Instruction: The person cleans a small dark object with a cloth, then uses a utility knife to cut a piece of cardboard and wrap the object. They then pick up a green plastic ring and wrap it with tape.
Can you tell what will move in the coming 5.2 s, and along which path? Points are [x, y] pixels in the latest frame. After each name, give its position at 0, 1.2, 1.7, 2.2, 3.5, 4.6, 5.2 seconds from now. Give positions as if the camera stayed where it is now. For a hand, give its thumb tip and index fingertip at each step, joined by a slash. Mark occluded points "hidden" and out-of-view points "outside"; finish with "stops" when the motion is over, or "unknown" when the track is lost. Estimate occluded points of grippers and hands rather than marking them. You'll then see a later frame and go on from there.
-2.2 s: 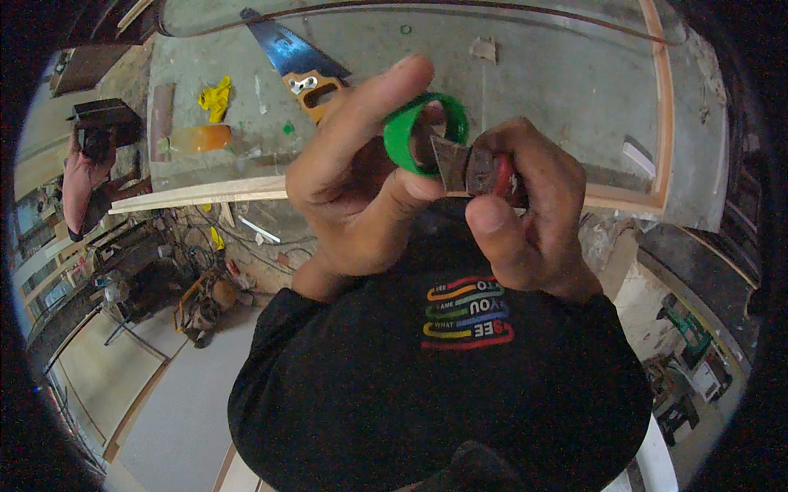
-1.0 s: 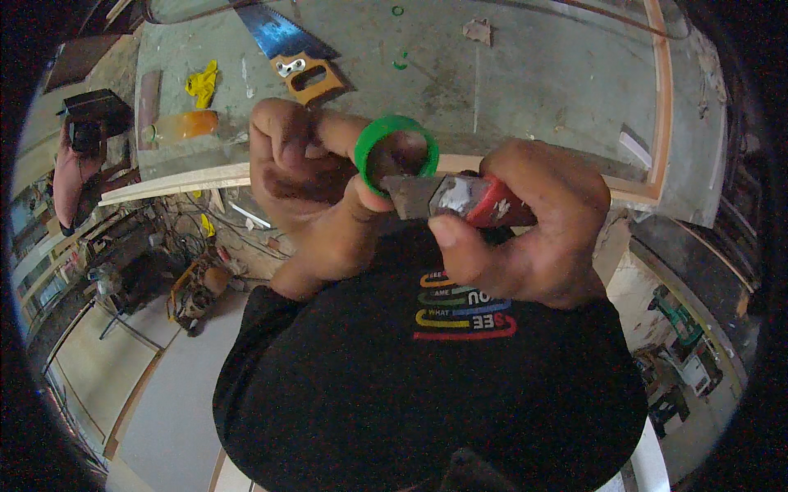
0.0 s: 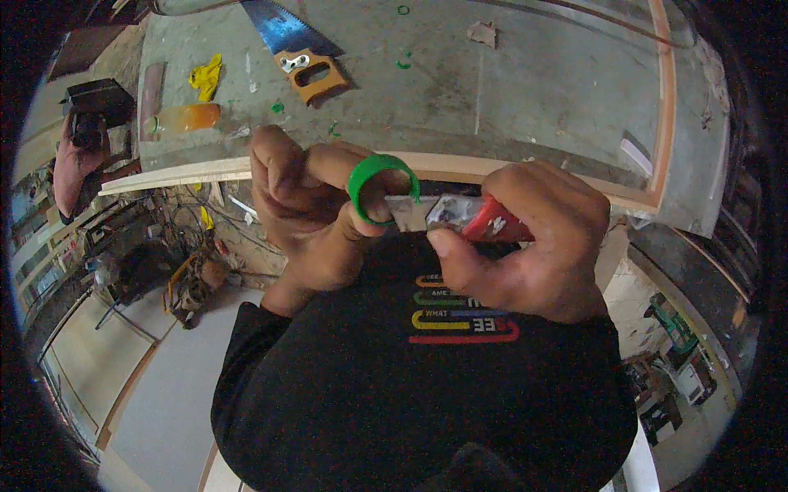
green plastic ring: [383, 189] [400, 169] [415, 169] [426, 181] [398, 154] [401, 157] [439, 171]
red utility knife: [468, 215] [499, 161] [530, 157] [546, 173] [467, 185] [468, 178] [484, 198]
left hand: [382, 220]/[292, 176] [409, 212]/[328, 101] [421, 197]/[341, 147] [439, 204]/[362, 138] [370, 193]/[370, 160] [384, 187]/[397, 147] [434, 172]/[415, 139]
right hand: [449, 232]/[489, 203] [490, 157]/[478, 169] [420, 222]/[439, 165] [435, 234]/[449, 200] [515, 192]/[420, 206] [501, 182]/[420, 153] [489, 187]/[429, 151]

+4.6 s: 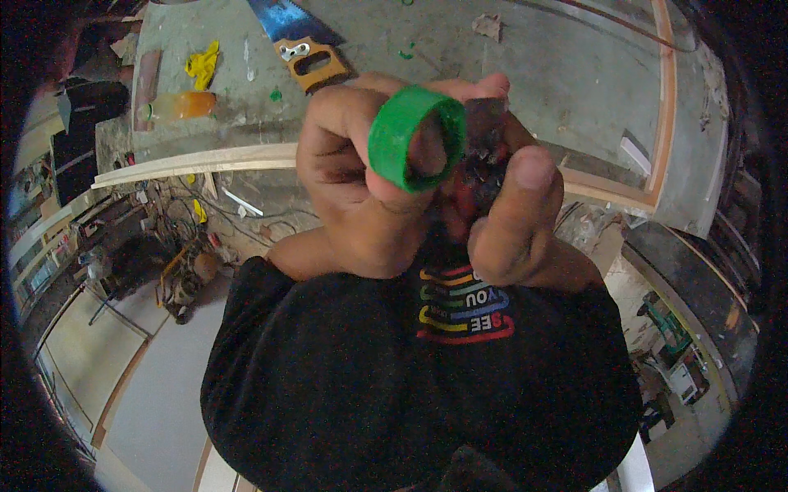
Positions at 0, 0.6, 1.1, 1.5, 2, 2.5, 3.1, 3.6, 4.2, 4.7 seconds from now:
green plastic ring: [417, 139] [455, 156] [442, 137] [448, 141] [463, 124] [480, 121] [477, 124] [485, 130] [489, 124] [494, 109]
red utility knife: [481, 166] [495, 189] [493, 164] [493, 170] [498, 160] [500, 173] [494, 166] [502, 172] [505, 165] [508, 154]
left hand: [400, 169]/[411, 129] [453, 156]/[429, 122] [437, 147]/[419, 124] [447, 150]/[421, 123] [454, 128]/[441, 118] [463, 155]/[444, 124] [463, 155]/[436, 129] [479, 154]/[446, 132] [479, 148]/[440, 122] [483, 136]/[450, 112]
right hand: [519, 170]/[428, 140] [502, 176]/[437, 139] [538, 178]/[445, 111] [510, 163]/[437, 127] [537, 178]/[442, 121] [525, 170]/[423, 115] [558, 155]/[475, 105] [564, 174]/[470, 115] [552, 158]/[437, 104] [544, 139]/[432, 100]

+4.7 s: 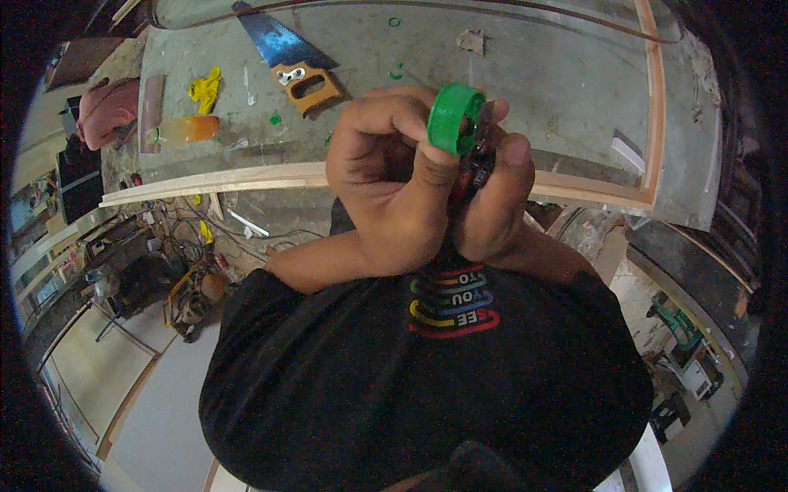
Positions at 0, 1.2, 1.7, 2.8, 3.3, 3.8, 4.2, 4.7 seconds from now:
green plastic ring: [457, 119] [410, 95] [408, 79] [404, 159] [400, 178] [421, 141] [436, 136] [414, 109]
red utility knife: [478, 160] [496, 120] [459, 145] [466, 195] [465, 197] [504, 138] [522, 145] [479, 144]
left hand: [447, 145]/[418, 126] [393, 125]/[390, 107] [400, 105]/[384, 93] [407, 195]/[383, 148] [400, 206]/[379, 176] [393, 137]/[403, 136] [408, 148]/[411, 128] [406, 142]/[406, 115]
right hand: [507, 142]/[408, 117] [474, 118]/[447, 127] [454, 149]/[442, 147] [419, 218]/[465, 187] [426, 213]/[463, 183] [493, 131]/[488, 147] [443, 150]/[445, 137] [454, 152]/[450, 145]

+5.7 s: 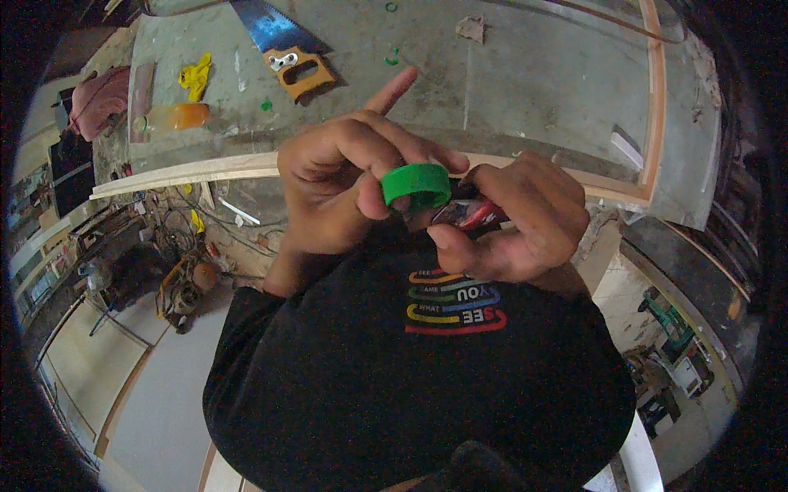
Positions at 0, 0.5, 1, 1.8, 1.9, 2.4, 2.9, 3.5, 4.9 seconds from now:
green plastic ring: [416, 187] [424, 189] [432, 231] [426, 147] [419, 150] [429, 148] [368, 104] [289, 151] hidden
red utility knife: [458, 214] [476, 209] [558, 141] [496, 150] [495, 152] [512, 156] [521, 134] [489, 76] [471, 79]
left hand: [385, 208]/[394, 185] [395, 208]/[398, 189] [422, 243]/[413, 229] [419, 193]/[405, 155] [415, 193]/[397, 156] [421, 182]/[406, 162] [351, 155]/[339, 130] [320, 165]/[256, 145] [189, 154]/[206, 168]
right hand: [430, 228]/[477, 183] [438, 223]/[487, 182] [510, 132]/[544, 119] [541, 116]/[457, 157] [541, 117]/[445, 174] [570, 115]/[447, 178] [572, 90]/[477, 140] [488, 87]/[492, 64] [280, 125]/[286, 121]

